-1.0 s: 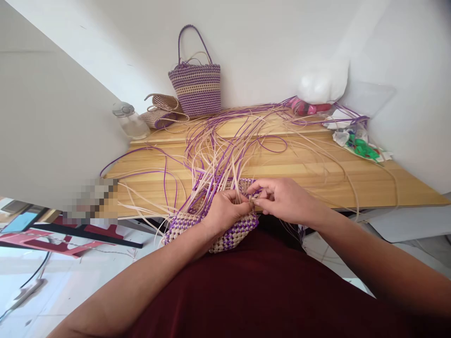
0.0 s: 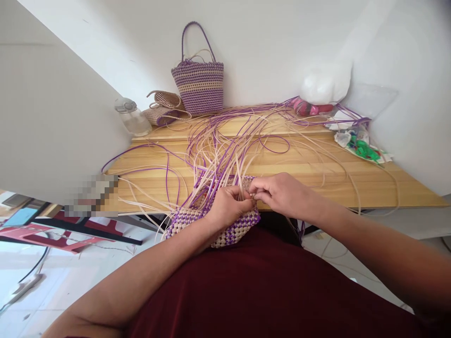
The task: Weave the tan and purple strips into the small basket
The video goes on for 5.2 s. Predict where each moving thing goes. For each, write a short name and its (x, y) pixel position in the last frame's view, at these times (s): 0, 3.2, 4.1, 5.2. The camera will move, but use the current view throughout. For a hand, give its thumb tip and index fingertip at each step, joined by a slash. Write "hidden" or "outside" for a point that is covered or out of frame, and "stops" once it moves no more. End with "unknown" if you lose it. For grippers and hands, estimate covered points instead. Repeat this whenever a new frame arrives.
partly woven purple and tan basket: (217, 216) (223, 215) stops
tan weaving strip: (251, 195) (244, 190) (259, 197) (259, 201)
left hand: (258, 203)/(250, 204) (265, 204)/(259, 205) (264, 200)/(258, 202) (262, 198)/(256, 201)

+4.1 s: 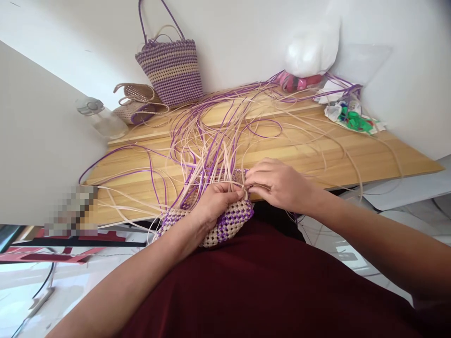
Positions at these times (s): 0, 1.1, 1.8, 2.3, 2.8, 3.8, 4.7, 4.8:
tan weaving strip: (244, 190) (244, 194) (241, 188) (240, 189) (241, 187) (242, 187) (226, 183) (222, 184)
right hand: (250, 187)/(246, 188) (253, 198)/(251, 200) (243, 181)/(244, 183) (243, 181)/(240, 179) (246, 185)/(238, 178) (246, 190)/(241, 187) (237, 186)/(239, 191) (234, 186)/(235, 193)

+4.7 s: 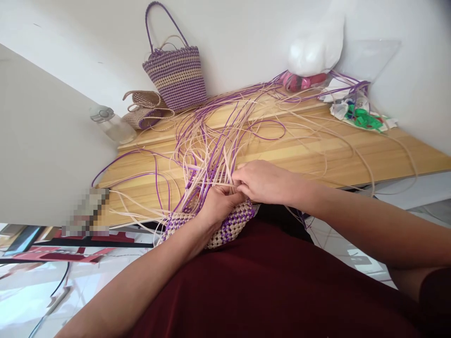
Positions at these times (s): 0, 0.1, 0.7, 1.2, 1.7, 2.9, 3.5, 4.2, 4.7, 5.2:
tan weaving strip: (231, 185) (227, 186) (215, 192) (243, 196) (243, 193) (248, 200) (251, 204) (252, 207) (251, 208) (250, 211)
left hand: (252, 195)/(247, 197) (252, 195)/(248, 192) (250, 195)/(244, 185) (247, 191)/(244, 195) (247, 191)/(243, 196) (249, 194)/(244, 199) (247, 194)/(246, 202) (250, 197)/(247, 205) (248, 200)/(247, 208) (249, 205)/(248, 210)
right hand: (242, 187)/(244, 192) (239, 188)/(240, 194) (226, 191)/(226, 199) (242, 204)/(250, 205) (247, 198)/(248, 200) (251, 207)/(252, 212) (253, 211)/(259, 222) (253, 209)/(259, 221) (257, 213)/(259, 223) unknown

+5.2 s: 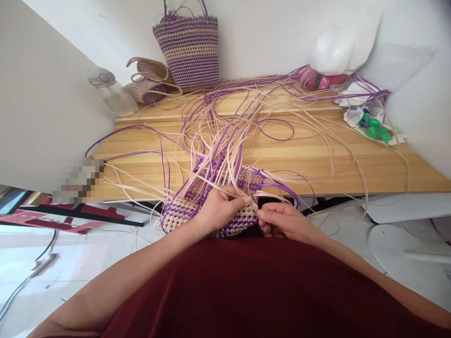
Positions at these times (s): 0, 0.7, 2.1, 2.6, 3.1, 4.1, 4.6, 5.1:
partly woven purple and tan basket: (214, 206) (214, 203) (217, 199) (224, 198) (223, 200) (223, 199) (221, 201) (220, 202)
tan weaving strip: (254, 204) (257, 203) (244, 179) (296, 160) (252, 178) (253, 175) (254, 185) (258, 200)

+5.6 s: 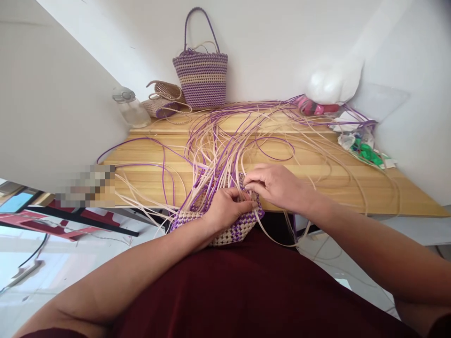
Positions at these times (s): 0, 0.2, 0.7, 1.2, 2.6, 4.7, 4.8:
tan weaving strip: (256, 213) (255, 214) (253, 214) (252, 212) (257, 202) (255, 190) (255, 190)
right hand: (249, 183)/(247, 189) (255, 186)/(253, 190) (256, 184)/(250, 188) (254, 190)/(250, 192) (260, 198)/(268, 203) (263, 183)/(267, 185) (262, 191)/(266, 196)

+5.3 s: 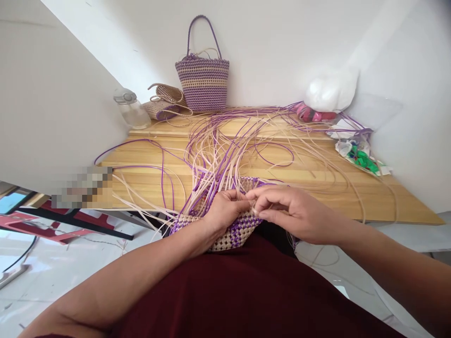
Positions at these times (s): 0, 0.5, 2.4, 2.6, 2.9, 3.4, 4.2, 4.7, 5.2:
partly woven purple and tan basket: (221, 218) (220, 218) (228, 216) stops
tan weaving strip: (254, 207) (252, 199) hidden hidden hidden (252, 179) (245, 196) (260, 208) (261, 207)
left hand: (259, 204)/(249, 205) (260, 205)/(251, 205) (267, 204)/(257, 205) (271, 206)/(260, 207) (271, 208)/(262, 209) (272, 208)/(262, 209) (267, 202)/(264, 199) (263, 203)/(258, 206) (261, 204)/(256, 208)
right hand: (262, 214)/(261, 221) (259, 197)/(252, 194) unknown

